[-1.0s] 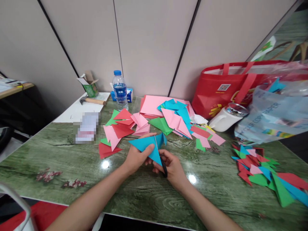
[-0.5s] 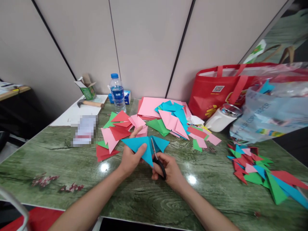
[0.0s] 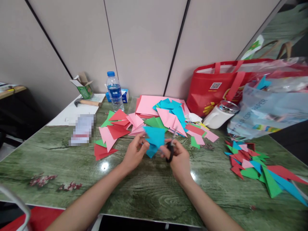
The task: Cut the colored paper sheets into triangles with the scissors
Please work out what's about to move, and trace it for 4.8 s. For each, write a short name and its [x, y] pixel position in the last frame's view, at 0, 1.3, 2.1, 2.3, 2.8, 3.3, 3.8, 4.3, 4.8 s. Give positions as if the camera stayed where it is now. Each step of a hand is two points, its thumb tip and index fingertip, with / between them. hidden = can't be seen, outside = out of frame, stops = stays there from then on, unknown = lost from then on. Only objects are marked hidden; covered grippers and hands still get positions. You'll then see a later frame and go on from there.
black-handled scissors: [171, 148] [166, 145] [155, 161] stops
blue paper sheet: [154, 137] [148, 135] [140, 129] [141, 130] [141, 131] [141, 131] [142, 131] stops
left hand: [149, 142]/[149, 135] [150, 141]/[146, 147] [146, 139]/[144, 150] [149, 140]/[146, 152] [149, 140]/[146, 152] [149, 141]/[147, 152] [146, 139]/[144, 147] [145, 140]/[144, 134] [146, 141]/[147, 135]
right hand: [163, 145]/[168, 141] [157, 148]/[162, 141] [146, 168]/[147, 160] [147, 168]/[147, 161] [147, 168]/[148, 162] [146, 170]/[148, 162] [147, 164]/[148, 161] [146, 164]/[148, 161] [145, 170]/[147, 160]

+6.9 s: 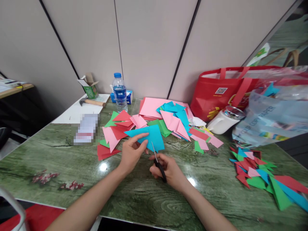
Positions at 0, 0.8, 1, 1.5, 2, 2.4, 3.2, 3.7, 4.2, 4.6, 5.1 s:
blue paper sheet: [149, 136] [150, 139] [150, 138] [151, 139] [152, 141] [152, 141] [150, 141] [145, 136] [151, 142] [153, 143] [153, 144]
left hand: [148, 141]/[149, 135] [150, 144]/[150, 137] [150, 144]/[151, 136] [152, 145]/[152, 138] [154, 148]/[155, 140] [154, 148]/[155, 140] [146, 143]/[147, 134] [144, 138]/[144, 130] [149, 144]/[151, 137] [150, 147]/[152, 140] [150, 147]/[152, 140]
right hand: [148, 169]/[151, 162] [149, 166]/[151, 162] [149, 165]/[151, 163] [148, 168]/[152, 161] [150, 164]/[152, 160] [149, 164]/[154, 162] [151, 163]/[159, 152] [151, 168]/[152, 151] [151, 165]/[152, 149] [149, 164]/[153, 161] [150, 163]/[153, 161]

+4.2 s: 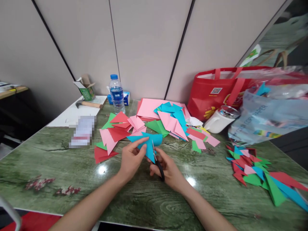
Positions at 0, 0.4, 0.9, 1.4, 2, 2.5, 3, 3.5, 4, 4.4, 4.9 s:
black-handled scissors: [157, 164] [159, 163] [159, 163] [159, 163] [161, 163] [167, 154] [190, 140] [182, 140] [183, 148] [185, 145] [159, 167]
blue paper sheet: [148, 143] [151, 145] [150, 145] [150, 145] [151, 148] [149, 150] [146, 159] stops
pink paper sheet: [172, 124] [172, 124] [172, 124] [172, 124] [172, 124] [172, 124] [172, 125] [169, 126] [159, 132] [146, 132] [142, 131]
left hand: [147, 145]/[149, 139] [148, 148]/[150, 141] [148, 149]/[150, 141] [148, 149]/[150, 141] [153, 151]/[154, 143] [150, 146]/[150, 139] [144, 139]/[140, 133] [150, 144]/[151, 144] [143, 135]/[148, 141] [144, 137]/[145, 139] [140, 135]/[141, 136]
right hand: [149, 167]/[150, 150] [148, 166]/[151, 162] [148, 165]/[151, 162] [148, 165]/[152, 163] [148, 166]/[152, 162] [159, 152]/[161, 150] [186, 138]/[190, 135] [176, 140]/[180, 136] [171, 149]/[175, 142] [173, 142]/[179, 135] [148, 175]/[147, 162]

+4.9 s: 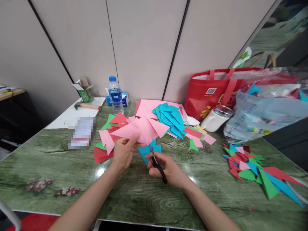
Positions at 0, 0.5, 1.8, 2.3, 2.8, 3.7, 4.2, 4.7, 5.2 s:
pink paper sheet: [141, 130] [134, 129] [143, 136] [143, 136] [143, 136] [145, 138] stops
left hand: [139, 134]/[140, 136] [140, 136]/[138, 135] [148, 143]/[145, 145] [148, 143]/[146, 145] [148, 143]/[145, 144] [150, 145]/[146, 145] [150, 145]/[148, 149] [149, 144]/[148, 152] [148, 144]/[148, 153]
right hand: [147, 172]/[146, 161] [147, 173]/[146, 164] [145, 173]/[147, 165] [145, 174]/[147, 166] [144, 171]/[148, 167] [143, 173]/[148, 164] [144, 173]/[149, 165] [144, 173]/[148, 166] [144, 169]/[149, 168]

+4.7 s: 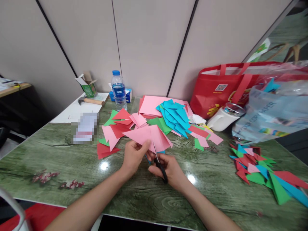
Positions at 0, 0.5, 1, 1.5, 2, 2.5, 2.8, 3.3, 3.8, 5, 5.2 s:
black-handled scissors: [159, 165] [160, 165] [158, 171] [159, 167] [162, 169] [159, 165] [158, 165] [159, 167] stops
pink paper sheet: [149, 137] [149, 137] [143, 136] [144, 137] [142, 135] [148, 139] [147, 138] [148, 139] [150, 142] stops
left hand: [153, 141]/[151, 149] [152, 141]/[151, 151] [145, 134]/[143, 139] [149, 136]/[146, 141] [146, 135]/[143, 139] [151, 139]/[148, 144] [150, 139]/[147, 141] [149, 139]/[147, 141] [153, 143]/[151, 146] [154, 143]/[152, 152] [154, 144]/[153, 154]
right hand: [147, 171]/[150, 164] [147, 167]/[151, 165] [153, 184]/[153, 172] [153, 177]/[146, 164] [160, 179]/[151, 170] [154, 177]/[146, 153] [151, 174]/[146, 153] [155, 175]/[147, 151] [150, 169]/[149, 164] [148, 170]/[152, 166] [147, 169]/[152, 166]

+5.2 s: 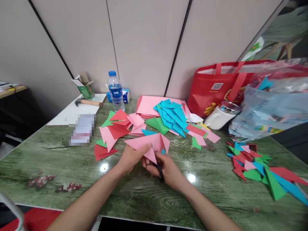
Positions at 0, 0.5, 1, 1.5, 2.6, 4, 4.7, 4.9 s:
black-handled scissors: [158, 167] [158, 165] [158, 165] [161, 170] [160, 164] [177, 153] [173, 147] [168, 151]
pink paper sheet: [149, 144] [150, 144] [146, 146] [150, 149] [151, 150] [160, 149] [151, 142] [141, 132]
left hand: [151, 145]/[150, 154] [151, 146]/[151, 157] [150, 143]/[148, 156] [151, 146]/[149, 159] [152, 146]/[148, 158] [157, 154]/[157, 155] [153, 144]/[150, 154] [149, 139]/[148, 146]
right hand: [145, 169]/[149, 166] [144, 168]/[149, 167] [144, 168]/[151, 166] [145, 173]/[149, 165] [146, 164]/[152, 165] [167, 147]/[170, 141] [162, 146]/[165, 140] [157, 153]/[159, 144]

